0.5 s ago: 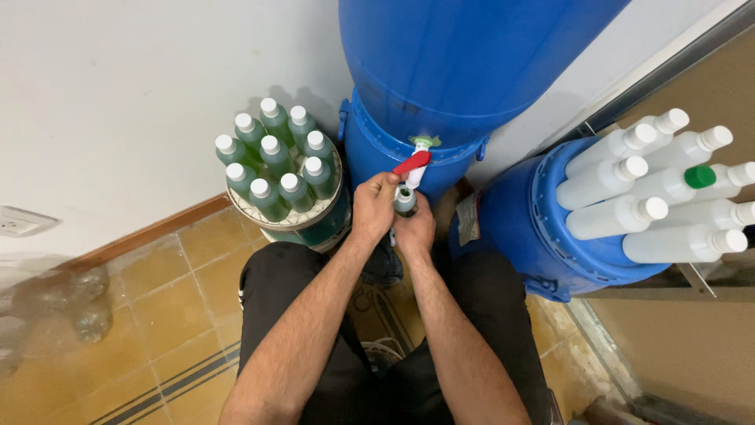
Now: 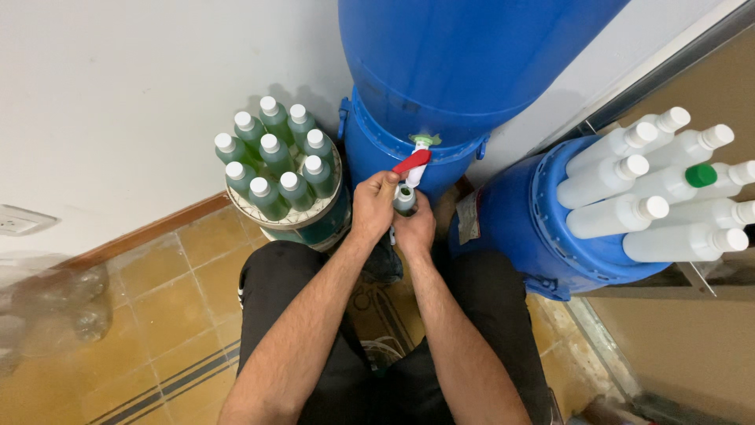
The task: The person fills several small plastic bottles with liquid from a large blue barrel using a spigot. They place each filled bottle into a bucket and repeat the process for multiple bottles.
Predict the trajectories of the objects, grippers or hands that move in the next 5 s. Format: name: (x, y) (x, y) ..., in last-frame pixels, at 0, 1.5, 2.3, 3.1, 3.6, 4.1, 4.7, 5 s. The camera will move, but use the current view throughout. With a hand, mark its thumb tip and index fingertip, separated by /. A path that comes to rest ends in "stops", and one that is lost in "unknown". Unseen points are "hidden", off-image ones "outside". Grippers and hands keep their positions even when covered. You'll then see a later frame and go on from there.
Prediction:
plastic bottle of green liquid: (405, 202) (405, 203) (405, 202) (403, 207) (401, 228) (405, 229) (403, 222) (402, 237)
white bottle cap: hidden hidden (395, 188) (374, 184) (397, 211) (405, 214) (408, 207) (396, 222)
left hand: (397, 165)/(405, 182) (397, 164)/(405, 177) (393, 160)/(404, 177) (366, 148)/(386, 181) (412, 221)/(413, 194) (419, 227)/(419, 199) (391, 219)/(403, 183) (429, 227)/(418, 185)
right hand: (386, 205)/(408, 189) (387, 206)/(408, 191) (386, 205)/(408, 192) (384, 215)/(410, 193) (380, 238)/(402, 211) (388, 240)/(408, 209) (388, 232)/(408, 205) (380, 248)/(397, 222)

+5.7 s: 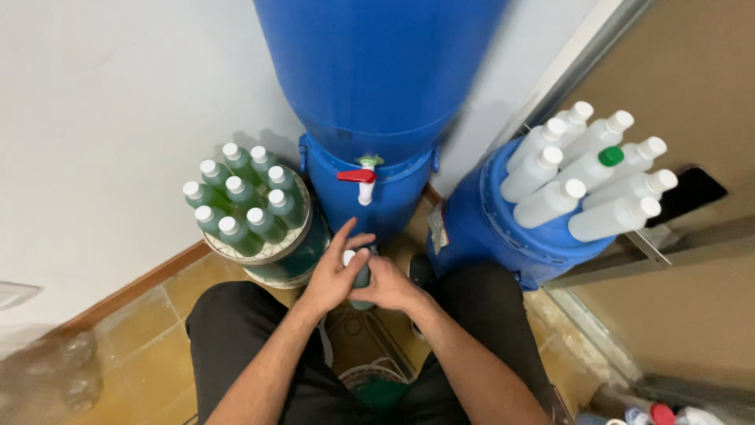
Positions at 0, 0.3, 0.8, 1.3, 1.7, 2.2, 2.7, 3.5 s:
plastic bottle of green liquid: (359, 283) (395, 253) (582, 262) (590, 234) (585, 228) (580, 226) (586, 220) (592, 219)
white bottle cap: (349, 257) (399, 239) (617, 244) (621, 225) (610, 220) (604, 217) (611, 206) (616, 207)
left hand: (364, 255)/(354, 218) (353, 257)/(336, 239) (373, 260)/(358, 244) (378, 269)/(370, 256) stops
right hand: (348, 294)/(354, 270) (374, 270)/(396, 233) (559, 244)/(591, 244) (568, 224)/(612, 218) (563, 223)/(605, 211) (560, 220)/(603, 211) (579, 218)/(625, 206) (560, 208)/(580, 198)

